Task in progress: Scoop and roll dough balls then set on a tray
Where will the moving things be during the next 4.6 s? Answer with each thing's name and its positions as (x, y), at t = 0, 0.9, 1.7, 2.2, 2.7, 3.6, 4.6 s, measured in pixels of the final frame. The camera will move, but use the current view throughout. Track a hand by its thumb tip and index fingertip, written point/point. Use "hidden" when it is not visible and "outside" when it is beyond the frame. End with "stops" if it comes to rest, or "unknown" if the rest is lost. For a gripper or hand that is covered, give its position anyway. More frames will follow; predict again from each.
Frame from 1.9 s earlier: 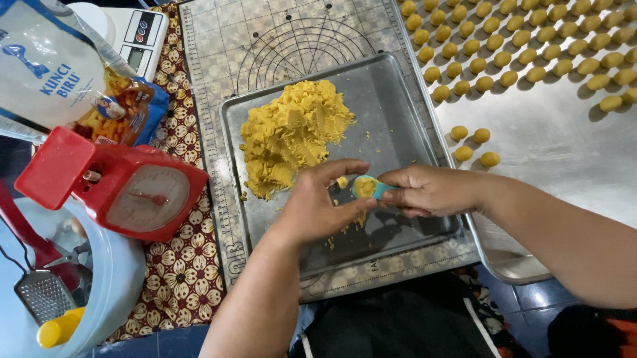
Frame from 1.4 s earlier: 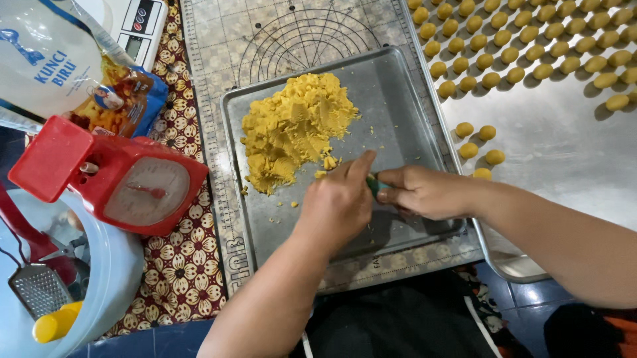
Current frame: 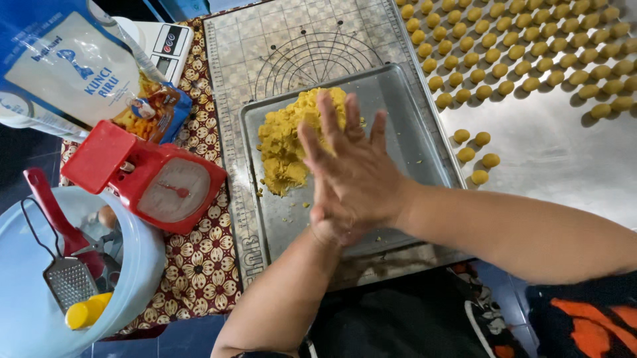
yellow dough ball: hidden hidden (356, 204) hidden hidden (390, 204) hidden
left hand: (301, 161)/(356, 142) (296, 169)/(360, 138) (302, 165)/(378, 145) (305, 159)/(387, 135) (324, 180)/(345, 138) (342, 171)/(376, 156) (463, 151)/(467, 153)
right hand: (317, 223)/(304, 131) (334, 295)/(293, 221) (351, 169)/(324, 107) (339, 187)/(334, 101) (335, 213)/(324, 129) (408, 220)/(386, 201) (503, 142)/(498, 141)

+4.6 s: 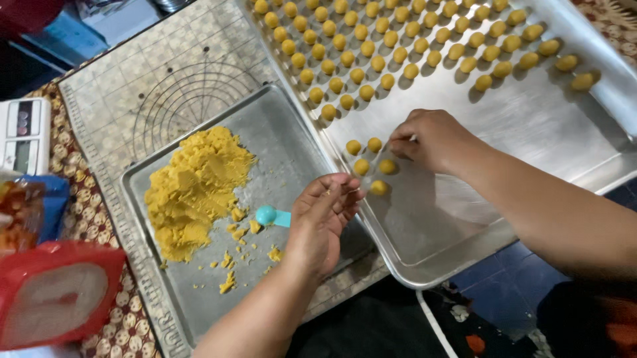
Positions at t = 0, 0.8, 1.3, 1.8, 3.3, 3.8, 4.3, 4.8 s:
yellow dough ball: hidden hidden hidden hidden (226, 262) (213, 275) (223, 262) (211, 268)
left hand: (336, 188)/(345, 184) (247, 308)/(220, 278) (256, 315)/(221, 275) (219, 265)/(213, 258) (159, 267)/(155, 258) (135, 271)/(132, 260) (139, 275)/(129, 265) (224, 278)/(211, 258)
right hand: (393, 148)/(391, 147) (271, 286)/(272, 257) (245, 222)/(240, 206) (227, 262)/(225, 255) (246, 273)/(231, 274) (230, 281)/(209, 276) (223, 272)/(219, 270) (237, 251)/(232, 239)

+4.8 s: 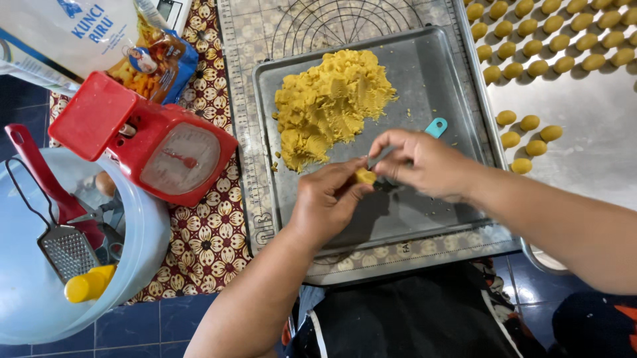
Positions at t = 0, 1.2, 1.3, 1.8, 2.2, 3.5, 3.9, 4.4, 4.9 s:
teal measuring spoon: (431, 133) (428, 197) (431, 197) (424, 182) (414, 186) (421, 179) (410, 188) (406, 142) (411, 156)
yellow dough ball: (365, 177) hidden hidden (384, 184) (390, 189) (389, 173) (386, 179) (345, 168) hidden
left hand: (376, 191)/(368, 167) (400, 204)/(408, 179) (409, 206)/(414, 180) (394, 191)/(390, 176) (390, 182)/(391, 176) (376, 166)/(377, 142) (393, 190)/(391, 172) (362, 177)/(361, 167) (349, 162)/(357, 165)
right hand: (380, 173)/(374, 162) (411, 208)/(409, 207) (413, 208)/(410, 205) (419, 203)/(413, 194) (413, 205)/(407, 194) (413, 194)/(399, 188) (415, 202)/(401, 197) (428, 172)/(409, 155) (408, 168)/(414, 156)

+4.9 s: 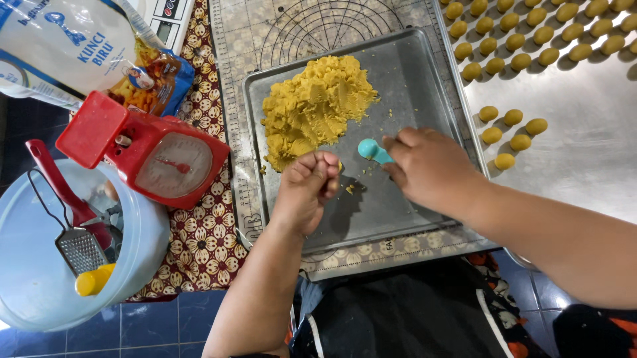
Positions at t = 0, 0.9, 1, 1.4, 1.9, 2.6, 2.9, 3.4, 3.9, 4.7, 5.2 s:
teal measuring spoon: (384, 156) (402, 164) stops
left hand: (327, 164)/(335, 166) (368, 300)/(299, 200) (307, 182)/(406, 134) (349, 278)/(334, 172) (317, 187)/(417, 145) (335, 184)/(435, 156) (340, 220)/(408, 177) (342, 186)/(431, 153) (421, 174)/(445, 189) (337, 196)/(406, 158) (344, 176)/(427, 156)
right hand: (384, 168)/(391, 156) (353, 274)/(325, 168) (365, 240)/(339, 132) (347, 257)/(333, 151) (362, 356)/(310, 265) (347, 306)/(339, 197) (374, 246)/(372, 147) (374, 299)/(350, 202) (370, 301)/(346, 219) (373, 309)/(338, 230) (422, 199)/(407, 106)

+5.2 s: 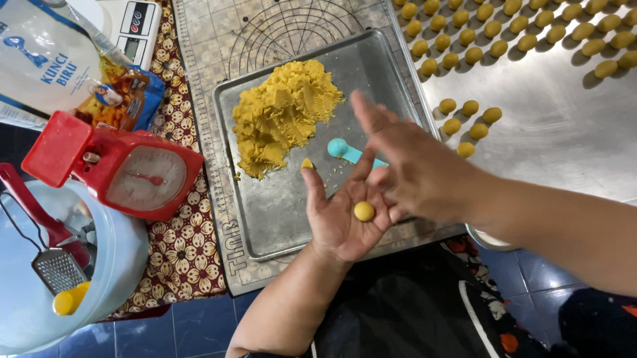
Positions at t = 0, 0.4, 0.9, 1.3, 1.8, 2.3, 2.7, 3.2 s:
yellow dough ball: (364, 211) (384, 213) (566, 150) outside outside outside outside outside
left hand: (306, 174)/(384, 149) (348, 171)/(408, 155) (494, 91)/(571, 109) (573, 76)/outside outside outside (635, 176)/outside (564, 114)/(570, 90)
right hand: (367, 189)/(355, 103) (401, 195)/(399, 172) (535, 179)/(509, 154) (617, 150)/(611, 126) outside outside outside (593, 127)/(593, 110)

